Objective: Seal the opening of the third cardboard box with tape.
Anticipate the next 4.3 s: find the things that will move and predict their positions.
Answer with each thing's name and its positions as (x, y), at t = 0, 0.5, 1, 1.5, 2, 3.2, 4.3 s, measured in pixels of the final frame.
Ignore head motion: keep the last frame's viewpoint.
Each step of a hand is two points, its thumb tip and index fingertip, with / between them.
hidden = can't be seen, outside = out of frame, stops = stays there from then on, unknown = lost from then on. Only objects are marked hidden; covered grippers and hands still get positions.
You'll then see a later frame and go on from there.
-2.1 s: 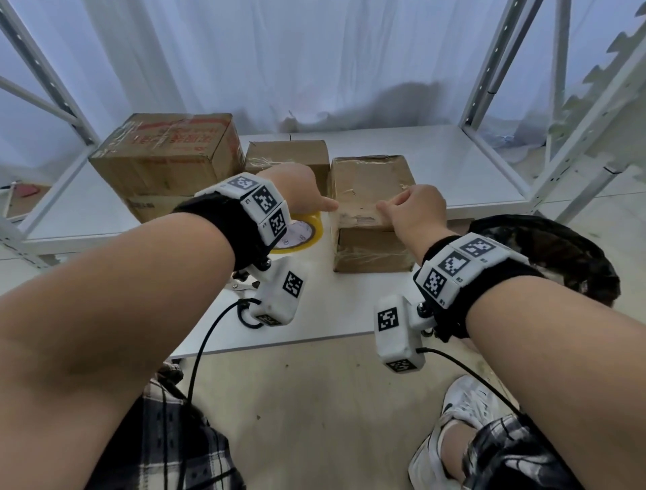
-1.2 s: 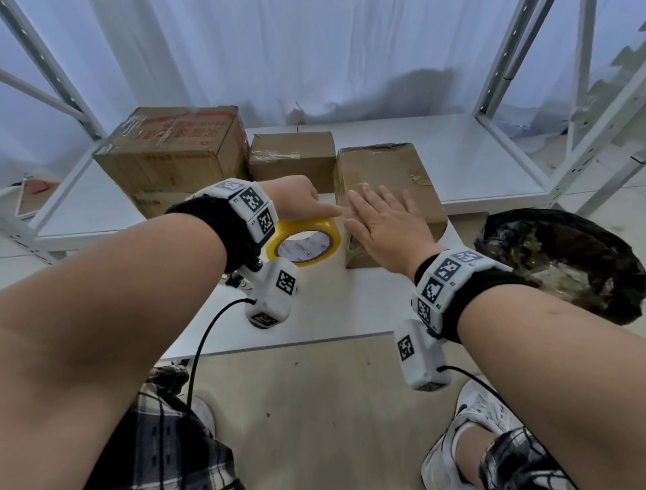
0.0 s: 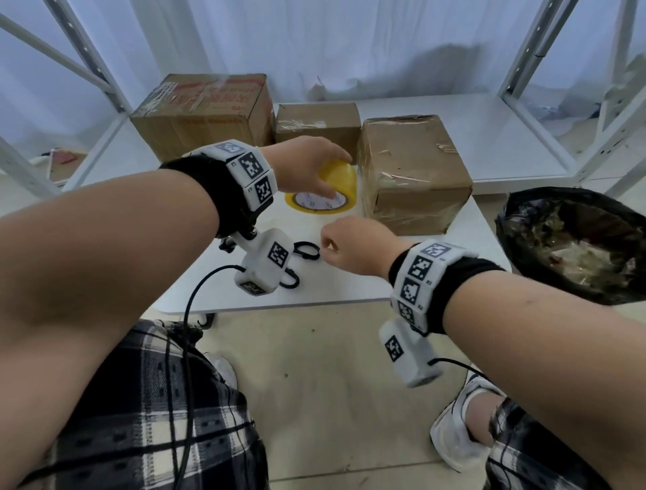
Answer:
black-handled scissors: (295, 258) (291, 259) (324, 260) (396, 274) (395, 275) (383, 255) (368, 234)
left hand: (340, 195)/(350, 157) (337, 190)/(346, 154) (336, 192)/(347, 165) (335, 189)/(349, 167) (327, 189)/(344, 167) (325, 179)/(341, 156) (324, 181)/(339, 158)
right hand: (319, 246)/(328, 247) (298, 266)/(311, 243) (341, 274)/(335, 253) (364, 275)/(395, 285) (363, 254)/(368, 267) (352, 238)/(359, 254) (346, 211)/(352, 237)

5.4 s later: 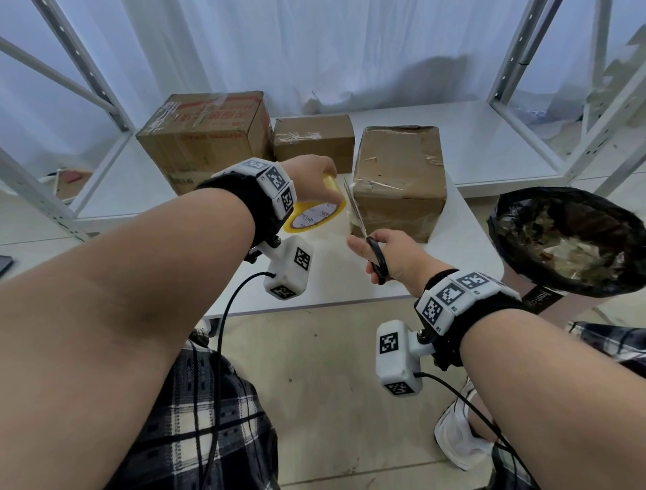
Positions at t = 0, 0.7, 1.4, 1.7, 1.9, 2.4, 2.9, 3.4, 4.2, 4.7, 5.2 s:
medium plain cardboard box: (399, 184) (399, 184) (399, 184) (399, 184) (399, 184) (384, 176) (396, 171) (395, 174) (384, 181) stops
yellow tape roll: (315, 206) (318, 193) (314, 176) (304, 175) (299, 180) (295, 177) (293, 171) (294, 177) (279, 182) (228, 198) (227, 188)
black-handled scissors: (367, 237) (367, 236) (370, 242) (359, 268) (325, 266) (315, 261) stops
left hand: (343, 199)/(335, 175) (334, 197)/(340, 171) (315, 191)/(322, 158) (306, 196)/(314, 161) (303, 199)/(310, 166) (298, 196)/(305, 165) (301, 187)/(305, 156) (303, 193)/(307, 163) (289, 196)/(298, 165) (248, 200)/(254, 171) (232, 202)/(233, 171)
right hand: (347, 234)/(357, 246) (348, 230)/(356, 242) (346, 252)/(367, 253) (355, 290)/(370, 263) (329, 286)/(342, 262) (351, 207)/(359, 163) (352, 186)/(351, 166) (341, 214)/(346, 216) (306, 200)/(313, 160) (272, 220)/(274, 203) (274, 225)/(273, 217)

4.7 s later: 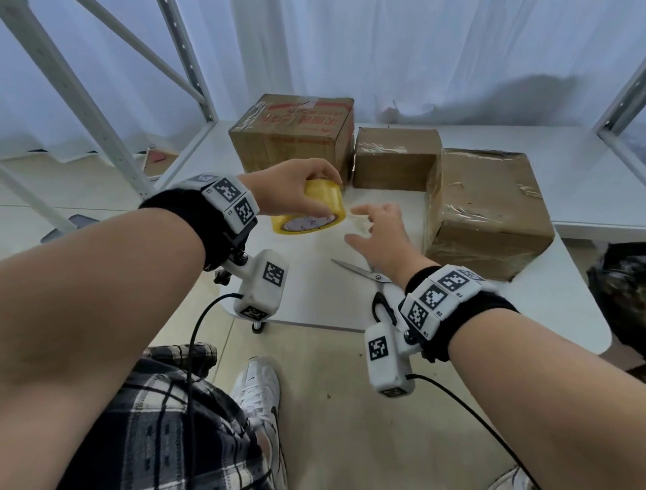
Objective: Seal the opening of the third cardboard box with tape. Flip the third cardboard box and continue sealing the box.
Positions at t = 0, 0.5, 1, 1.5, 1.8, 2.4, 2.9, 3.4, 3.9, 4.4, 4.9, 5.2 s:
medium plain cardboard box: (487, 213) (487, 213) (487, 213) (487, 213) (487, 213) (487, 213) (487, 213) (487, 213) (489, 219) (475, 221) (478, 225) (473, 222)
yellow tape roll: (311, 207) (307, 195) (287, 192) (285, 195) (310, 194) (395, 168) (422, 230) (419, 219) (402, 230) (407, 235) (397, 241) (350, 240)
left hand: (331, 212)/(341, 183) (311, 210)/(316, 179) (299, 211)/(302, 183) (304, 206)/(306, 178) (333, 201)/(338, 169) (415, 177)/(406, 125) (456, 201)/(449, 182) (439, 170)/(438, 176) (432, 192)/(430, 199) (438, 202)/(430, 208) (425, 206)/(420, 212) (379, 213)/(370, 212)
right hand: (347, 234)/(351, 216) (346, 239)/(346, 229) (339, 233)/(342, 241) (343, 230)/(335, 215) (345, 173)/(340, 175) (419, 132)/(417, 139) (445, 179)/(453, 178) (499, 201)/(497, 164) (539, 199)/(537, 179) (514, 251)/(504, 240) (470, 232)/(503, 205) (428, 238)/(483, 194)

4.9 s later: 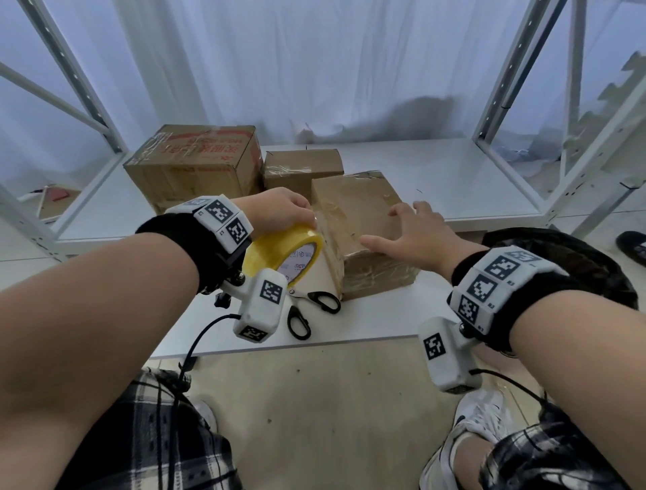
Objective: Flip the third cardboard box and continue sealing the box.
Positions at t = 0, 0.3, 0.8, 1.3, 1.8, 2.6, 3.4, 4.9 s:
medium plain cardboard box: (363, 232) (361, 229) (371, 224) (382, 221) (371, 239) (383, 230) (388, 241) (381, 244)
yellow tape roll: (287, 257) (245, 261) (247, 295) (243, 312) stops
left hand: (318, 221)/(316, 227) (279, 232)/(272, 232) (274, 303)/(279, 269) (347, 223)/(329, 208) (334, 209)/(313, 190) (324, 202)/(315, 212) (350, 246)/(346, 234) (350, 242)/(340, 248)
right hand: (357, 239)/(387, 213) (327, 250)/(371, 204) (382, 222)/(392, 207) (428, 209)/(421, 199) (443, 199)/(446, 204) (411, 199)/(431, 165) (387, 240)/(380, 227) (349, 259)/(372, 250)

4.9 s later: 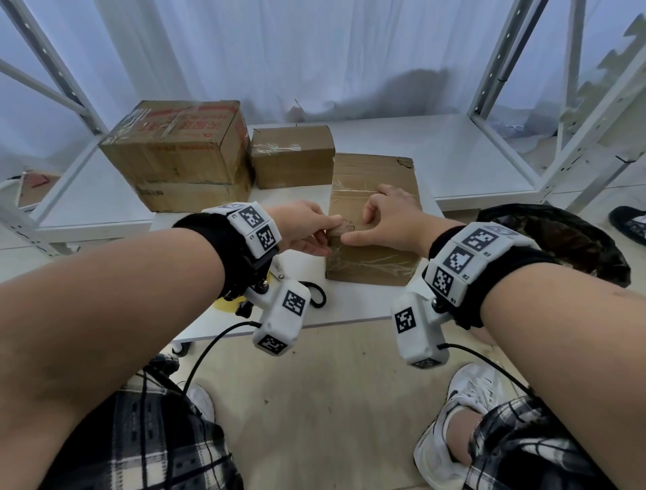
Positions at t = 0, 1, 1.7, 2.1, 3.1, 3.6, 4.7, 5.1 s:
medium plain cardboard box: (373, 219) (339, 243) (339, 243) (339, 243) (339, 243) (351, 215) (373, 205) (379, 205)
yellow tape roll: (230, 301) (230, 263) (260, 216) (275, 225) (273, 235) (290, 212) (297, 217) (287, 229)
left hand: (342, 221)/(332, 228) (249, 254)/(236, 259) (273, 207)/(269, 212) (296, 172)/(286, 201) (307, 199)/(301, 200) (322, 185)/(298, 194) (318, 186)/(296, 202) (323, 201)/(295, 211)
right hand: (341, 239)/(365, 229) (298, 237)/(296, 207) (304, 191)/(308, 193) (311, 178)/(313, 186) (330, 194)/(344, 206) (335, 198)/(350, 205) (336, 220)/(338, 188) (342, 221)/(340, 188)

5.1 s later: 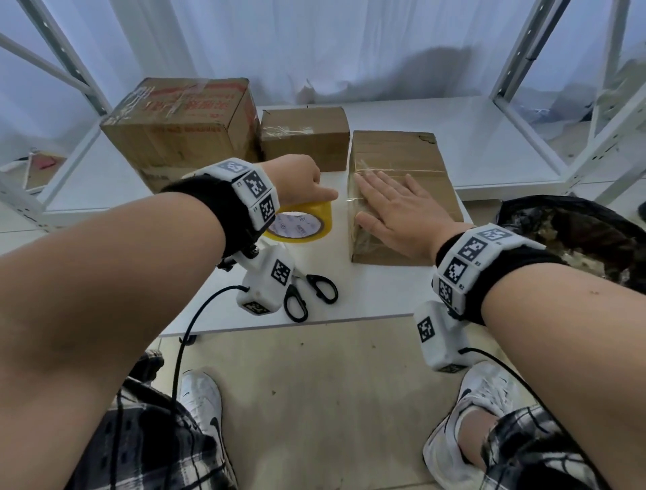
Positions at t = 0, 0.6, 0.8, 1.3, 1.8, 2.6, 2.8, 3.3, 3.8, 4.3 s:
yellow tape roll: (299, 220) (310, 231) (312, 227) (301, 219) (283, 225) (290, 221) (300, 225) (292, 230) (287, 222) (285, 222)
black-handled scissors: (303, 283) (303, 283) (303, 283) (303, 283) (303, 283) (305, 289) (353, 293) (362, 310) (335, 268) (329, 260)
left hand: (338, 190)/(308, 200) (334, 241)/(334, 202) (319, 240)/(327, 204) (309, 224)/(319, 190) (306, 228)/(318, 201) (311, 220)/(320, 200) (322, 219)/(330, 199) (306, 220)/(319, 203) (298, 214)/(314, 200) (296, 214)/(313, 200)
right hand: (358, 212)/(356, 175) (352, 196)/(356, 169) (355, 197)/(354, 168) (355, 192)/(357, 166) (347, 193)/(353, 173) (314, 303)/(323, 271) (362, 311)/(361, 294) (340, 298)/(350, 311) (308, 245)/(321, 263) (308, 230)/(316, 253)

